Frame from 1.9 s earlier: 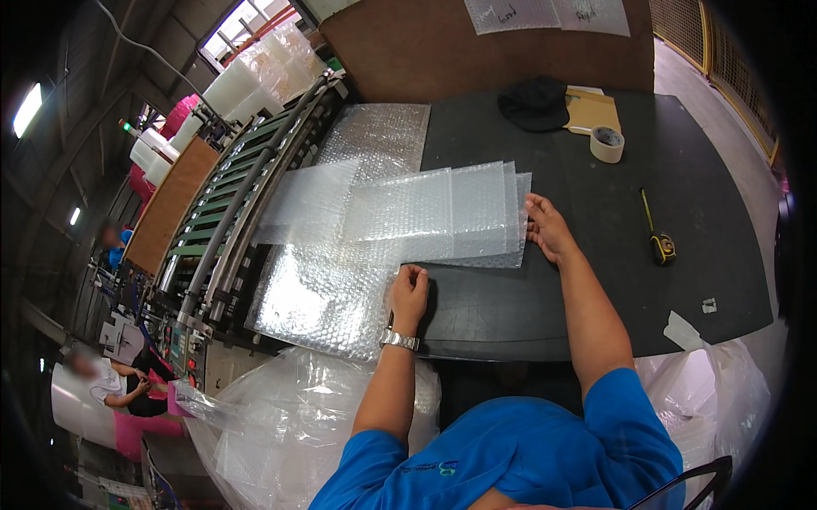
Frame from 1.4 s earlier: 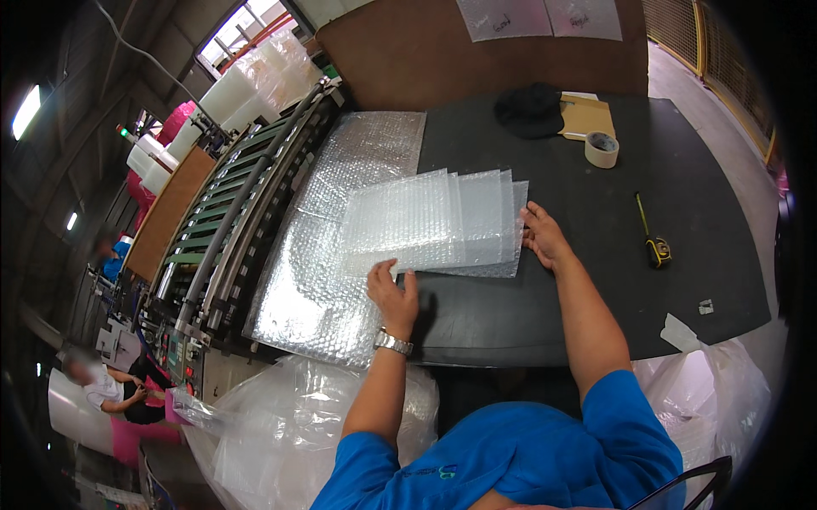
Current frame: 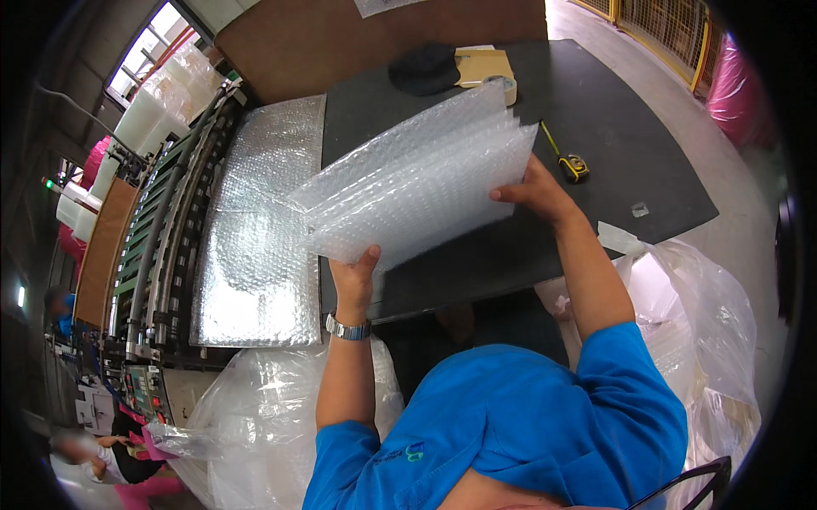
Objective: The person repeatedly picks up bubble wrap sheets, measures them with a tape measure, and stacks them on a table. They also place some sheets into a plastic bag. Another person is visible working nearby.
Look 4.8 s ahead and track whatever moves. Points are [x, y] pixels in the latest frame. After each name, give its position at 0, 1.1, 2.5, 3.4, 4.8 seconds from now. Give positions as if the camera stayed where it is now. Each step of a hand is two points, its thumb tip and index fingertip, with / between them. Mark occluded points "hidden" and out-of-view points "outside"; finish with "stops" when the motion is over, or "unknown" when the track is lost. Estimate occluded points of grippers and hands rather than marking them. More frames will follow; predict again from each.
yellow and black tape measure: [573, 167] [572, 169] [517, 182] [554, 159] [554, 159]
stack of bubble wrap sheets: [415, 178] [419, 224] [422, 230] [422, 227] [444, 229]
large clear plastic bag: [274, 427] [274, 427] [274, 427] [274, 427] [322, 438]
left hand: [378, 247]/[359, 222] [384, 259]/[375, 248] [383, 260]/[375, 250] [368, 267]/[353, 247] [257, 468]/[244, 463]
right hand: [494, 196]/[491, 145] [567, 157]/[583, 154] [522, 192]/[512, 177] [479, 199]/[477, 188] [496, 200]/[494, 179]

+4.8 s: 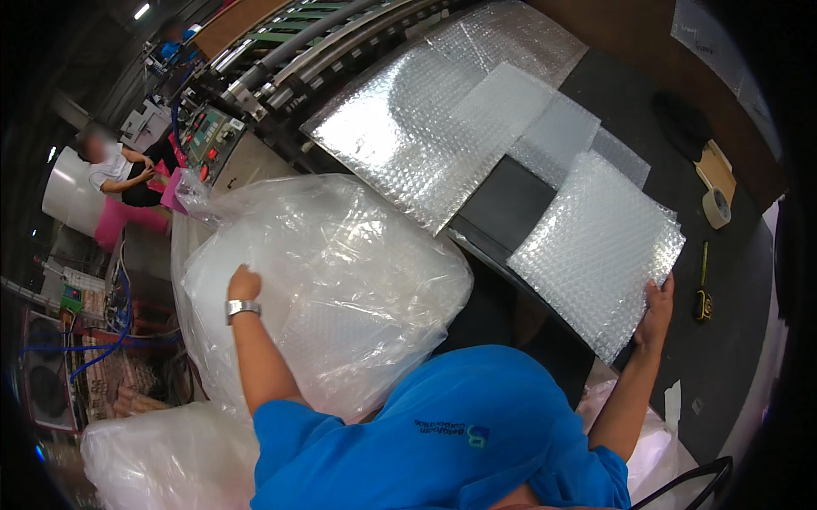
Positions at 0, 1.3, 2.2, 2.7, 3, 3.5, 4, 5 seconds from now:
stack of bubble wrap sheets: [597, 251] [282, 235] [217, 306] [279, 222] [297, 223] hidden hidden hidden
stack of bubble wrap sheets: [543, 127] [543, 127] [543, 127] [543, 127] [543, 127] [563, 146] [548, 134] [641, 247]
large clear plastic bag: [325, 293] hidden [334, 279] [336, 260] [338, 259] [342, 266] [320, 258] [320, 258]
left hand: [252, 277]/[243, 262] [178, 333]/[202, 287] [187, 321]/[168, 313] [249, 232]/[234, 217] [261, 227]/[238, 222] [230, 191]/[203, 173] [450, 259]/[454, 221] [577, 221]/[576, 173]
right hand: [650, 280]/[660, 263] [395, 230]/[382, 159] [442, 194]/[423, 165] [445, 243]/[425, 214] [622, 186]/[640, 175] [598, 160]/[634, 168] [596, 158]/[619, 169] [686, 285]/[724, 216]

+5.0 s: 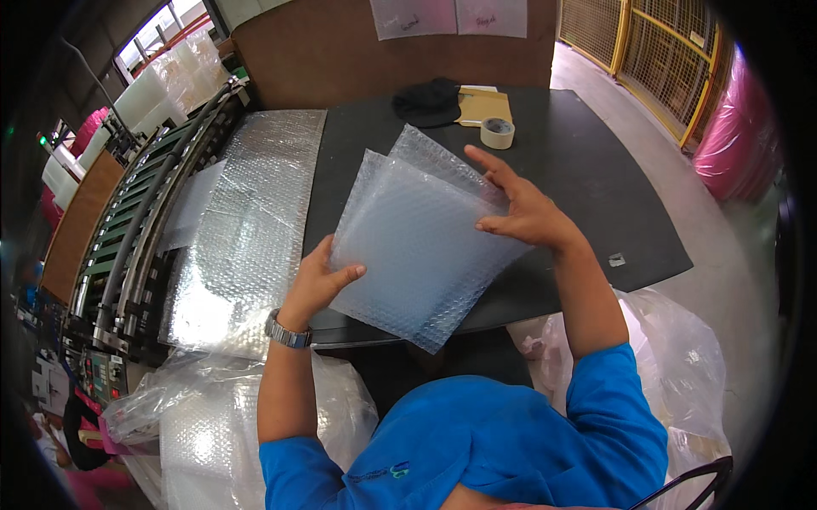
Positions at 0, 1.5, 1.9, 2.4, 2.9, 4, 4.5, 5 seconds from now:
yellow and black tape measure: [542, 206] [542, 206] [541, 209] [502, 223] [501, 225] [538, 212] stops
stack of bubble wrap sheets: [421, 242] [411, 271] [407, 272] [411, 277] [413, 282] [404, 276] [82, 422] [212, 509]
left hand: [366, 269]/[348, 234] [359, 286]/[350, 270] [360, 290]/[347, 269] [356, 293]/[353, 273] [355, 295]/[356, 275] [357, 298]/[346, 270] [110, 473]/[106, 489] [213, 478]/[209, 478]
right hand: [485, 225]/[469, 149] [458, 187]/[464, 168] [536, 217]/[549, 192] [513, 235]/[506, 206] [513, 235]/[501, 211] [538, 225]/[542, 196] [534, 223]/[546, 192] [457, 239]/[460, 194]

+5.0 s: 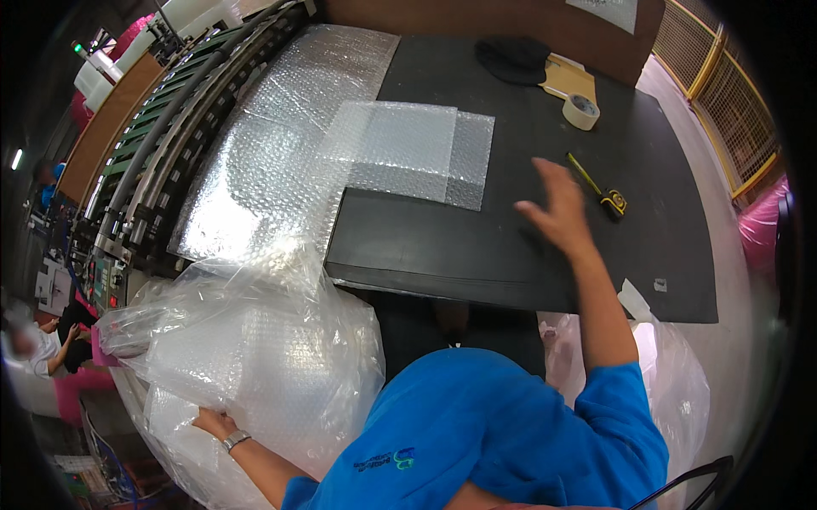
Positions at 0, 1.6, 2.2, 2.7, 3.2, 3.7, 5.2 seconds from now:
yellow and black tape measure: [613, 203] [608, 198] [608, 216] [597, 217] [594, 218] [627, 210] hidden
stack of bubble wrap sheets: [192, 427] [193, 346] hidden hidden hidden hidden hidden
stack of bubble wrap sheets: [406, 153] [406, 153] [406, 153] [406, 153] [406, 153] [406, 153] [617, 210]
bubble wrap sheet: hidden [375, 135] [375, 135] [375, 135] [375, 135] [375, 135] [442, 222]
left hand: [199, 397]/[195, 395] [213, 349]/[200, 339] [181, 322]/[169, 292] [423, 266]/[421, 221] unknown
right hand: [522, 206]/[539, 161] [597, 190]/[613, 181] [603, 228]/[604, 205] [590, 228]/[587, 203] [588, 230]/[586, 206] [615, 215]/[630, 197] [637, 270]/[628, 253]

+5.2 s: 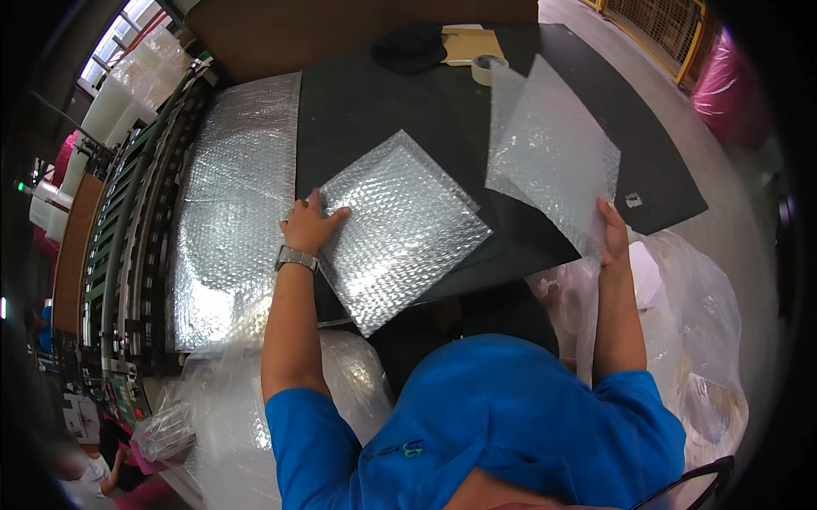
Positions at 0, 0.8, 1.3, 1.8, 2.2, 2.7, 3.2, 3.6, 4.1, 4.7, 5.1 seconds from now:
stack of bubble wrap sheets: [553, 150] [477, 240] [460, 186] [453, 169] [449, 169] [447, 167] [439, 167] [526, 113] [602, 106] [719, 329] [634, 382]
bubble wrap sheet: [396, 232] [460, 214] [458, 174] [450, 155] [446, 155] [443, 153] [434, 155] [364, 160] [386, 164] [379, 168] [373, 171]
left hand: [348, 213]/[313, 196] [426, 249]/[409, 213] [406, 239]/[391, 207] [410, 224]/[378, 190] [417, 229]/[387, 200] [418, 231]/[387, 203] [377, 226]/[370, 204] [362, 221]/[352, 211] [365, 219]/[354, 209] [348, 219]/[332, 210] [343, 220]/[327, 212]
right hand: [601, 197]/[586, 184] [539, 246]/[545, 229] [533, 195]/[542, 152] [520, 181]/[525, 154] [515, 183]/[519, 160] [513, 185]/[516, 161] [516, 183]/[512, 167] [566, 168]/[563, 151] [619, 167]/[607, 159] [714, 371]/[713, 360] [642, 436]/[646, 438]

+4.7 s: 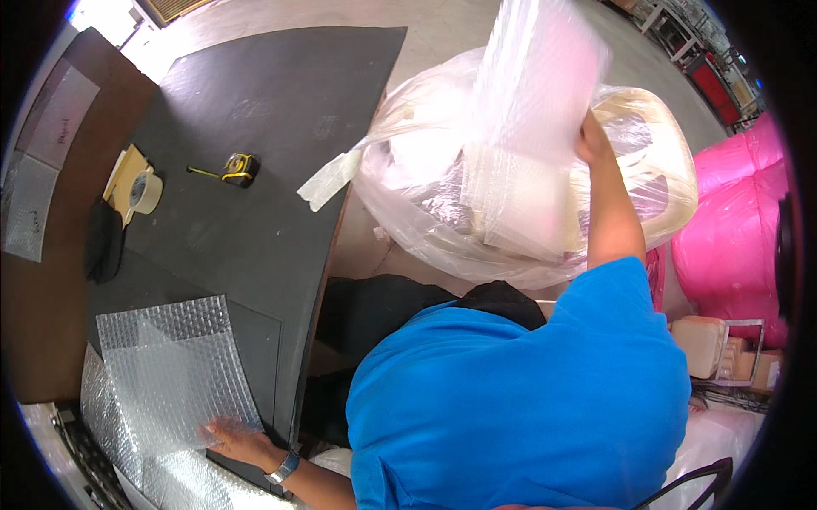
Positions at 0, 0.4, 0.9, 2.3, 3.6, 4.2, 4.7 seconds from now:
stack of bubble wrap sheets: [536, 89] [527, 193] hidden hidden hidden hidden hidden
large clear plastic bag: outside outside outside [405, 508] outside outside outside
right hand: [575, 116]/[562, 109] [585, 209]/[590, 203] [301, 124]/[287, 95] [347, 482]/[308, 474] outside outside unknown

